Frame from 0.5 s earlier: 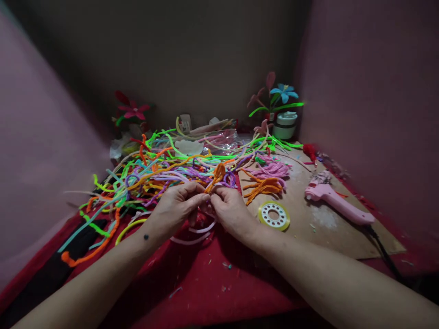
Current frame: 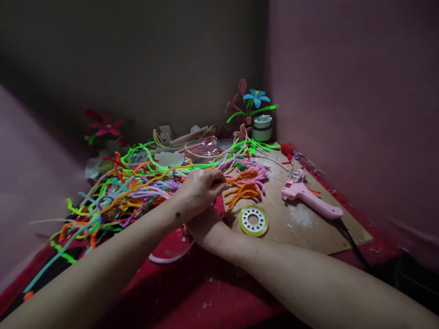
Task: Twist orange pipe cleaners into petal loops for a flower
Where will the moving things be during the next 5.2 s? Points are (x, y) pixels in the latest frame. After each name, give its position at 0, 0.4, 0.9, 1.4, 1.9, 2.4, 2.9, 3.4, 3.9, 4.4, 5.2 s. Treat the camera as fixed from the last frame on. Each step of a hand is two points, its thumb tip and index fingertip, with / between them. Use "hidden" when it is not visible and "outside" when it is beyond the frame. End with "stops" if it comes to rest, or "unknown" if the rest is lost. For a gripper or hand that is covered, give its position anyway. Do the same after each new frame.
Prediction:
orange pipe cleaner: hidden hidden hidden hidden hidden hidden hidden hidden hidden (187, 213) (217, 196)
left hand: (228, 187)/(225, 189) (227, 185)/(226, 187) (231, 195)/(235, 198) (232, 201)/(235, 200) (230, 199)/(230, 202) (205, 185)/(205, 189) (167, 206)/(171, 208) (174, 200)/(182, 194) (164, 201)/(167, 206) (174, 217)/(178, 221) (168, 207)/(168, 213)
right hand: (186, 220)/(177, 217) (182, 218)/(172, 211) (181, 221)/(172, 211) (183, 223)/(174, 219) (186, 229)/(177, 224) (187, 216)/(175, 216) (181, 232)/(173, 239) (173, 250)/(168, 258) (177, 235)/(169, 240) (174, 219)/(177, 227) (266, 196)/(267, 206)

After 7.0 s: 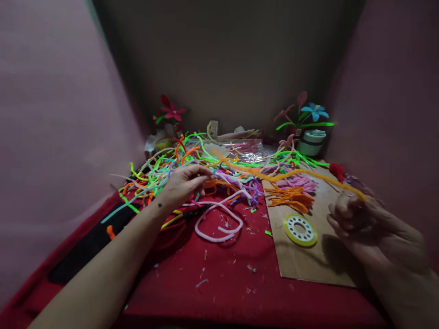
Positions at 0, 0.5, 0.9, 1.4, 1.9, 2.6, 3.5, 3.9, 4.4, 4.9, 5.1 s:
orange pipe cleaner: (288, 175) (237, 180) (205, 193) (216, 199) stops
orange pipe cleaner: hidden hidden hidden hidden (274, 168) (285, 191) (206, 197) (211, 199) (203, 182) (212, 196) (209, 200)
left hand: (209, 179)/(213, 177) (185, 164)/(188, 160) (174, 156)/(177, 155) (218, 203)/(221, 181) (211, 192)/(219, 180) (213, 191)/(218, 181) (176, 157)/(183, 155) (185, 162)/(191, 165) (205, 173)/(210, 186) (195, 166)/(204, 168) (190, 165)/(200, 165)
right hand: (364, 198)/(359, 208) (296, 197)/(292, 198) (234, 200)/(232, 201) (225, 183)/(228, 184) (307, 179)/(304, 179) (309, 199)/(308, 201) (241, 210)/(240, 214) (248, 199)/(245, 202) (214, 208)/(215, 219) (225, 207)/(222, 210) (222, 213)/(221, 220)

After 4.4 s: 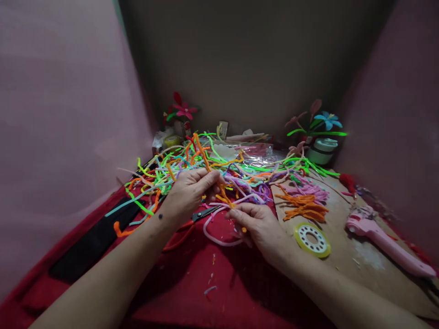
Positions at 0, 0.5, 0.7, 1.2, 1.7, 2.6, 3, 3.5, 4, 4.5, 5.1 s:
orange pipe cleaner: (218, 183) (227, 197) (224, 202) (211, 208) (207, 215) (186, 261) (188, 261) (206, 211) (231, 204) (233, 206) (238, 199)
orange pipe cleaner: hidden hidden hidden hidden hidden hidden hidden (230, 187) (233, 202) (233, 204) (239, 197)
left hand: (222, 174)/(225, 187) (211, 166)/(220, 168) (205, 164)/(216, 165) (195, 160)/(205, 160) (190, 160)/(195, 159) (214, 188)/(212, 188) (216, 185)/(217, 188) (219, 188)/(219, 190) (220, 203)/(223, 204) (219, 198)/(227, 191) (222, 215)/(221, 211)
right hand: (228, 210)/(228, 222) (239, 210)/(234, 213) (236, 217)/(235, 224) (220, 243)/(212, 260) (219, 258)/(213, 284) (224, 293)/(244, 304) (223, 291)/(236, 306) (230, 223)/(222, 229) (248, 199)/(243, 202) (251, 202)/(251, 210) (261, 191)/(255, 193)

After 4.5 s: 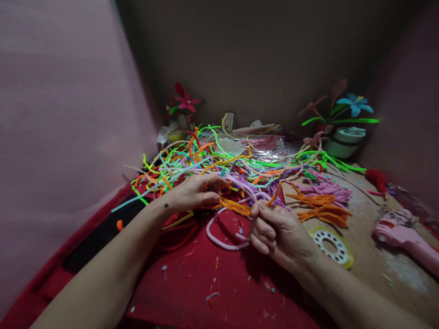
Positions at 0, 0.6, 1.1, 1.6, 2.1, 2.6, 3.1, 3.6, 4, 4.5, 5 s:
orange pipe cleaner: (237, 207) (244, 199) (257, 193) (276, 173) (245, 174) (262, 203) (259, 206) (268, 211) (280, 216) (294, 252) (267, 245)
orange pipe cleaner: (237, 206) (245, 197) (258, 191) (279, 172) (247, 172) (265, 206) (264, 211) (274, 213) (285, 226) (302, 273) (269, 259)
left hand: (222, 198)/(232, 189) (226, 215)/(225, 211) (220, 207)/(213, 213) (220, 189)/(213, 198) (231, 194)/(229, 210) (251, 231)/(238, 240) (233, 237)/(223, 249) (218, 241)/(203, 256) (226, 274)/(206, 280) (231, 323)/(205, 309) (209, 265)/(202, 277)
right hand: (257, 205)/(257, 215) (269, 191)/(262, 193) (294, 176)/(295, 180) (344, 160)/(349, 162) (269, 189)/(259, 181) (273, 185)/(268, 187) (294, 176)/(294, 181) (335, 166)/(326, 176) (307, 225)/(278, 172) (318, 172)/(331, 148) (230, 188)/(230, 185)

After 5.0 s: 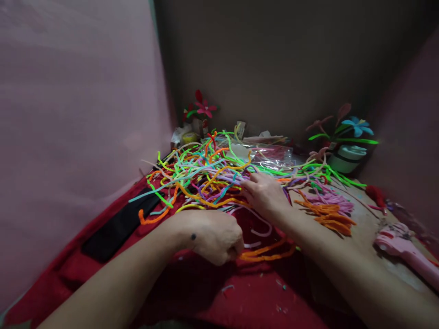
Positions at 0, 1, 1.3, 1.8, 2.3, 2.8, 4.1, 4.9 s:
orange pipe cleaner: (278, 245) (265, 244) stops
orange pipe cleaner: (283, 255) (295, 250) stops
orange pipe cleaner: hidden hidden (255, 185) (267, 254) (266, 243) (279, 245) (277, 247) (266, 254)
left hand: (228, 256)/(222, 266) (225, 191)/(225, 191) (262, 201)/(264, 178) (270, 249)/(283, 252) (262, 251)/(262, 239) (252, 251)/(255, 247) (252, 252)/(255, 247) (254, 255)/(253, 247)

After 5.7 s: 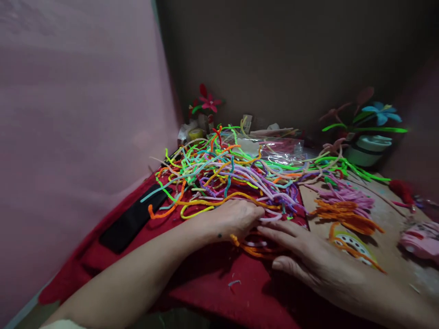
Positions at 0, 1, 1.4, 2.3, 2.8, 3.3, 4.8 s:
orange pipe cleaner: (257, 250) (271, 250) stops
left hand: (260, 230)/(258, 225) (221, 180)/(224, 181) (220, 167)/(221, 171) (208, 148)/(208, 152) (179, 133)/(181, 136) (213, 158)/(212, 154) (234, 173)/(229, 181)
right hand: (277, 259)/(259, 231) (267, 210)/(270, 215) (271, 211)/(270, 217) (269, 214)/(270, 219) (269, 213)/(269, 219) (269, 214)/(269, 220) (271, 220)/(265, 222)

